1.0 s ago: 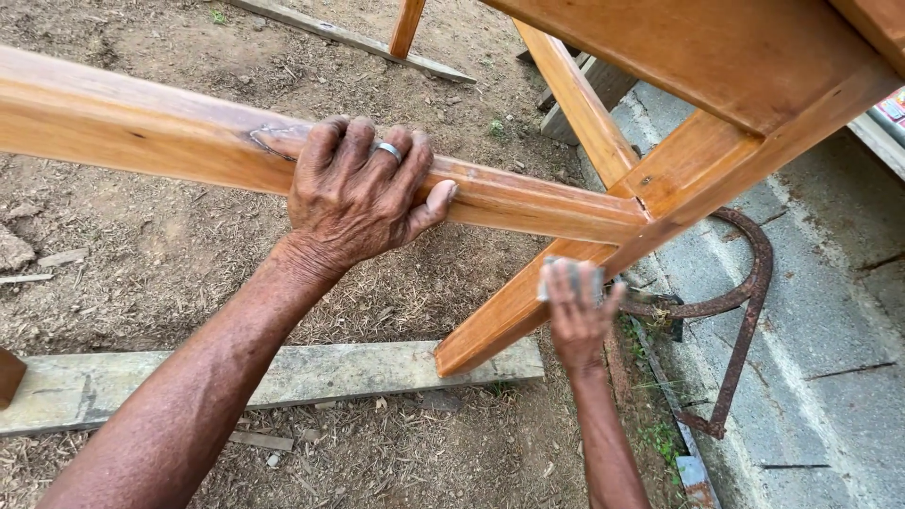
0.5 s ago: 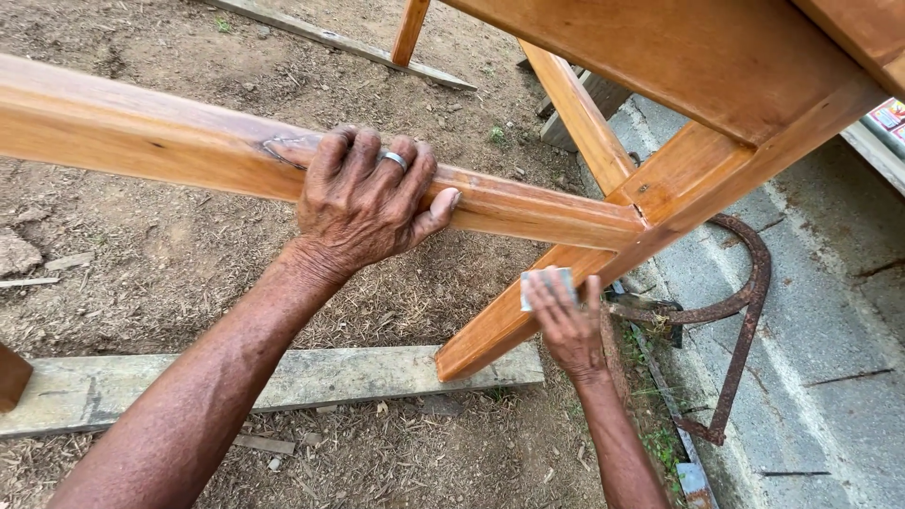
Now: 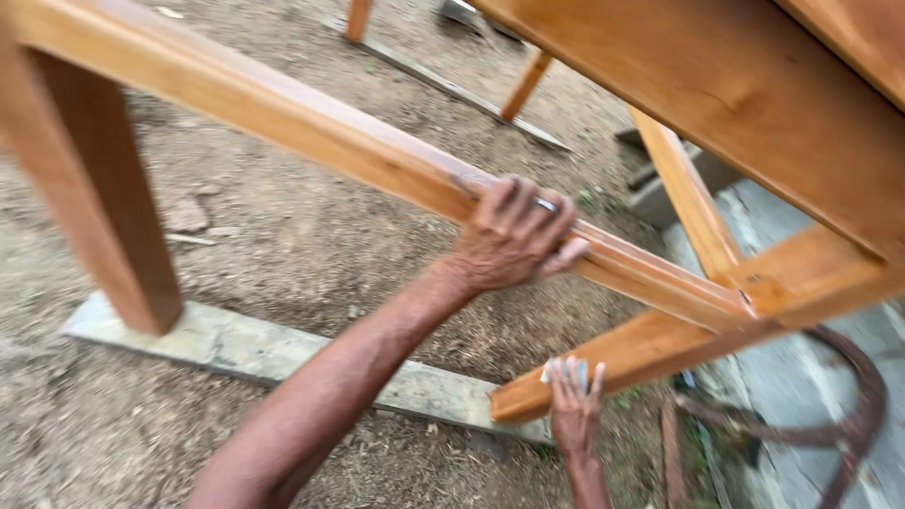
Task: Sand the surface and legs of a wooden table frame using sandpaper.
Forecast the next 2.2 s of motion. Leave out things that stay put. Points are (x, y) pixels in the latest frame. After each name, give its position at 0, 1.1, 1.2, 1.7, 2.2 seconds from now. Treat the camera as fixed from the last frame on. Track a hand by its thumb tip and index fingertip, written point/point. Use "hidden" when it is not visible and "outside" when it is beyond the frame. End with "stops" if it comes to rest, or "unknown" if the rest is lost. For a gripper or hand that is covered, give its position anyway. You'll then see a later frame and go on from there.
small gray sandpaper piece: (564, 373) (247, 198) (203, 139) hidden hidden
left hand: (585, 253)/(555, 206) (256, 229)/(285, 203) (218, 187)/(226, 152) (203, 274)/(210, 253) (210, 217)/(214, 175)
right hand: (563, 388)/(552, 363) (458, 259)/(469, 251) (540, 241)/(561, 234) (660, 248)/(655, 250) (636, 249)/(629, 254)

